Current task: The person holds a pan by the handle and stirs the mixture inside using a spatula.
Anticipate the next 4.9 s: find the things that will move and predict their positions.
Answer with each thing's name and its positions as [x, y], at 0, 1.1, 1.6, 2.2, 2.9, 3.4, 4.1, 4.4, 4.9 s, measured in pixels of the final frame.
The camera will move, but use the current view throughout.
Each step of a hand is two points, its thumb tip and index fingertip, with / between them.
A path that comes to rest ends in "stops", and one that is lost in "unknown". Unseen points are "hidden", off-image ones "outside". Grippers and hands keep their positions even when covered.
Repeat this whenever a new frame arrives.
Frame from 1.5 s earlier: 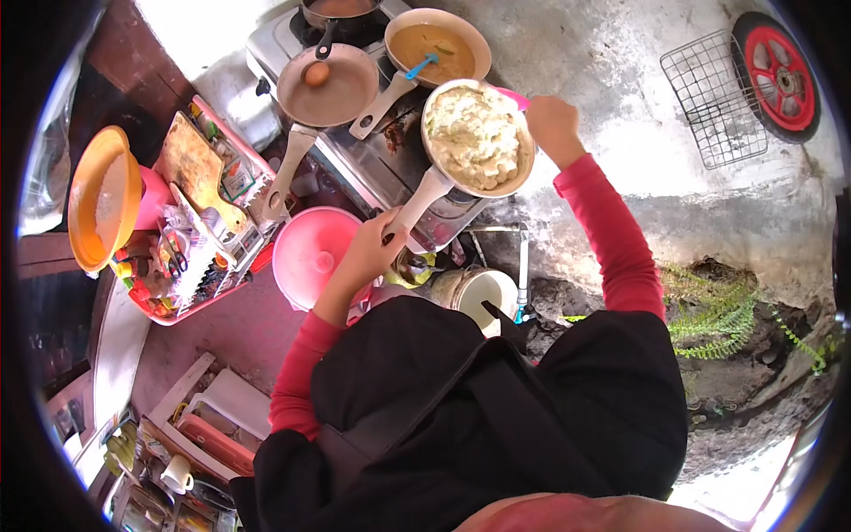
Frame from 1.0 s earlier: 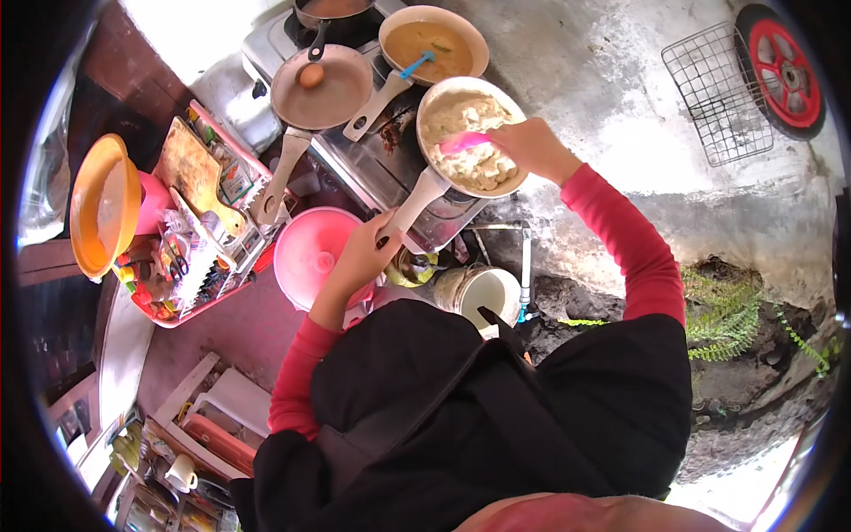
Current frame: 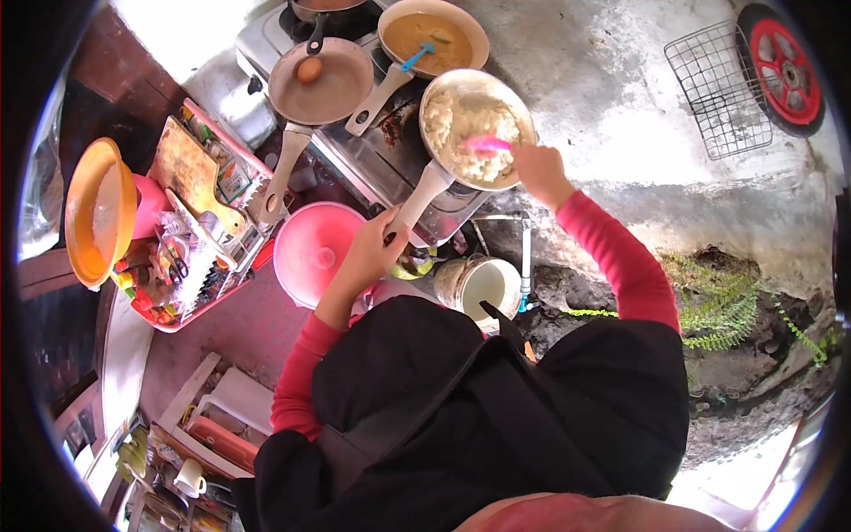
pink spatula: [491, 144] [510, 116] [522, 160] [500, 140] [498, 132] [509, 119] [516, 136] [504, 154] [478, 151]
right hand: [516, 154]/[517, 151] [536, 123]/[538, 124] [529, 161]/[542, 168] [511, 130]/[513, 141] [519, 137]/[524, 129] [522, 126]/[538, 143] [530, 141]/[552, 158] [513, 158]/[535, 170] [489, 153]/[521, 177]

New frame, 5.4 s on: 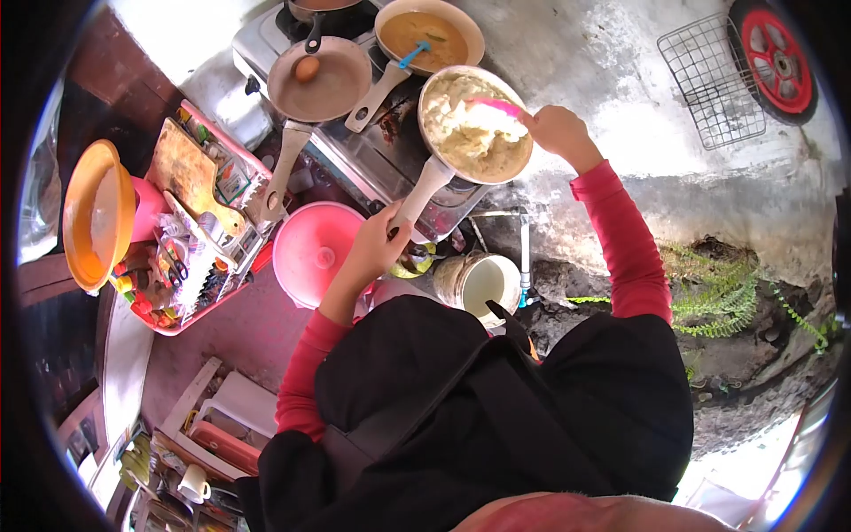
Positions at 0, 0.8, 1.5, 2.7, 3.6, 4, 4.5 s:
pink spatula: [500, 106] [490, 84] [477, 82] [496, 83] [517, 163] [498, 163] [476, 113]
right hand: [519, 115]/[537, 125] [504, 92]/[505, 105] [495, 85]/[496, 100] [526, 89]/[522, 82] [525, 160]/[527, 174] [497, 156]/[499, 178] [501, 115]/[504, 124]

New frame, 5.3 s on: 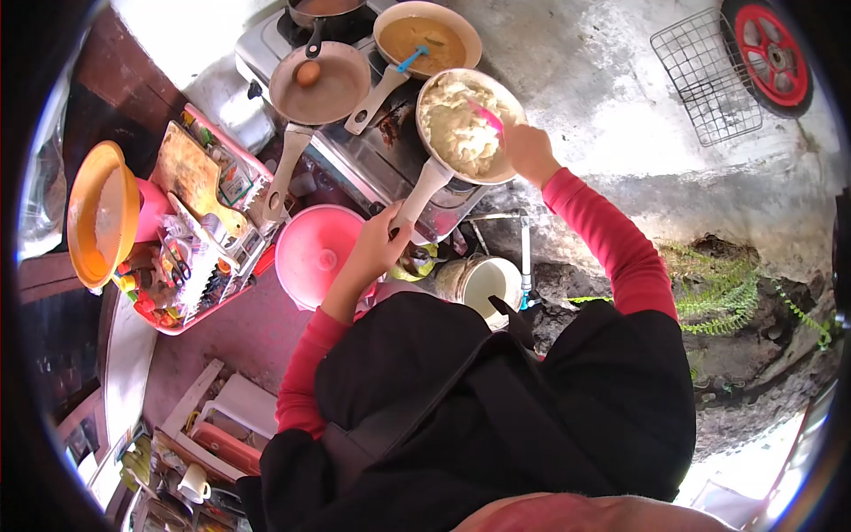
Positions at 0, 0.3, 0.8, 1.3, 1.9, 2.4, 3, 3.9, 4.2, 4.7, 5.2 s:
pink spatula: [489, 117] [516, 126] [490, 110] [464, 121] [451, 124] [502, 92] [483, 129] [477, 97] [513, 108] [512, 114] [520, 138]
right hand: [504, 136]/[510, 139] [530, 131]/[536, 137] [508, 108]/[518, 109] [494, 128]/[496, 128] [481, 130]/[482, 131] [514, 99]/[519, 103] [511, 135]/[514, 135] [506, 98]/[507, 94] [538, 115]/[537, 110] [534, 118]/[536, 117] [536, 134]/[543, 136]

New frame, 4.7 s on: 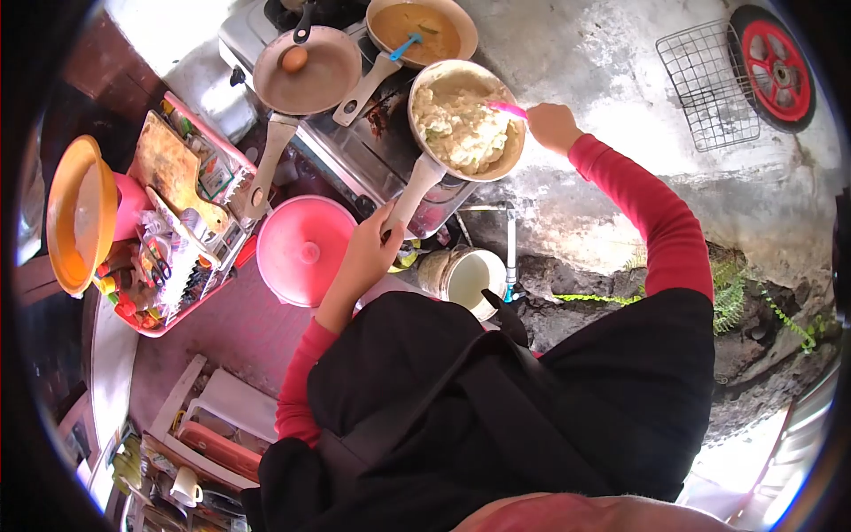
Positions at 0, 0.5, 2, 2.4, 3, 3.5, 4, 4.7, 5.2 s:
pink spatula: [508, 109] [515, 134] [485, 118] [486, 110] [504, 140] [490, 120] [480, 103] [508, 145] [506, 156]
right hand: [531, 114]/[532, 113] [532, 131]/[539, 133] [508, 119]/[513, 120] [504, 116]/[511, 119] [514, 147]/[534, 173] [502, 122]/[519, 138] [477, 113]/[501, 126] [518, 165]/[515, 185] [518, 176]/[514, 191]

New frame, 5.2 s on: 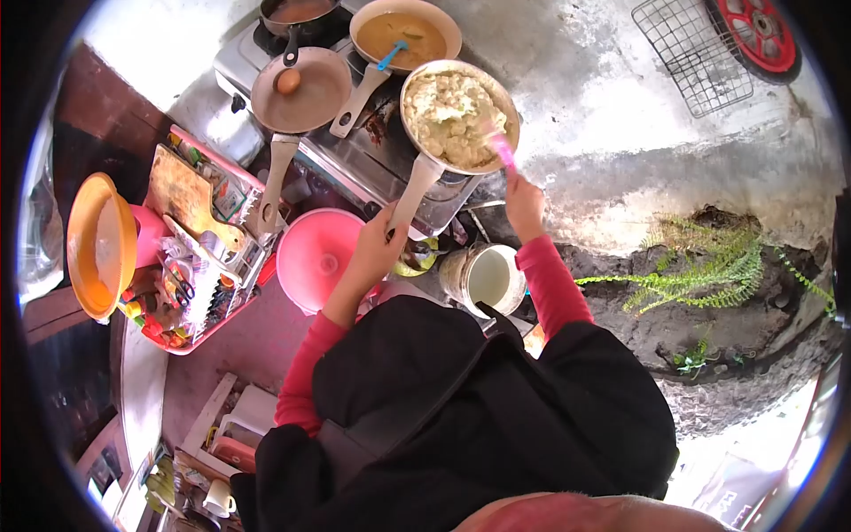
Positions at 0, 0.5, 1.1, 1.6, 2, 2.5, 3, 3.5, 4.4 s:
pink spatula: [501, 148] [493, 146] [514, 132] [496, 139] [469, 111] [483, 98] [496, 86] [459, 122] [466, 74]
right hand: [516, 165]/[515, 181] [510, 168]/[513, 181] [525, 160]/[524, 176] [521, 141]/[541, 151] [492, 99]/[496, 102] [502, 108]/[502, 108] [509, 91]/[517, 98] [501, 118]/[484, 107] [486, 87]/[484, 80]

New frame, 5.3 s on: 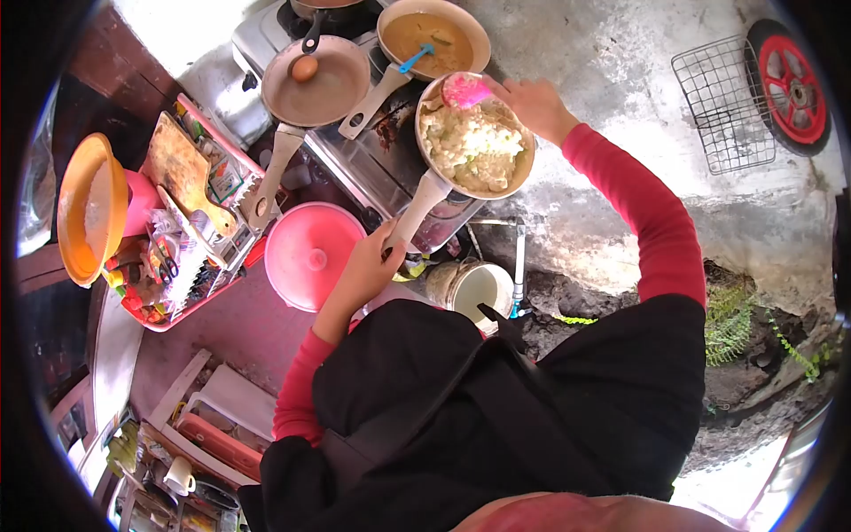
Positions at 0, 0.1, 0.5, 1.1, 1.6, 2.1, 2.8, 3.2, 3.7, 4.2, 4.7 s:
pink spatula: [469, 90] [483, 93] [486, 93] [519, 121] [520, 130] [530, 150] [524, 173] [525, 136] [512, 170] [501, 151] [477, 153]
right hand: [513, 94]/[492, 76] [522, 96]/[505, 77] [517, 96]/[510, 86] [545, 129]/[544, 126] [543, 139]/[546, 142] [549, 160]/[555, 167] [542, 176]/[538, 193] [550, 137]/[553, 138] [529, 162]/[537, 158] [526, 137]/[534, 153] [485, 138]/[496, 138]

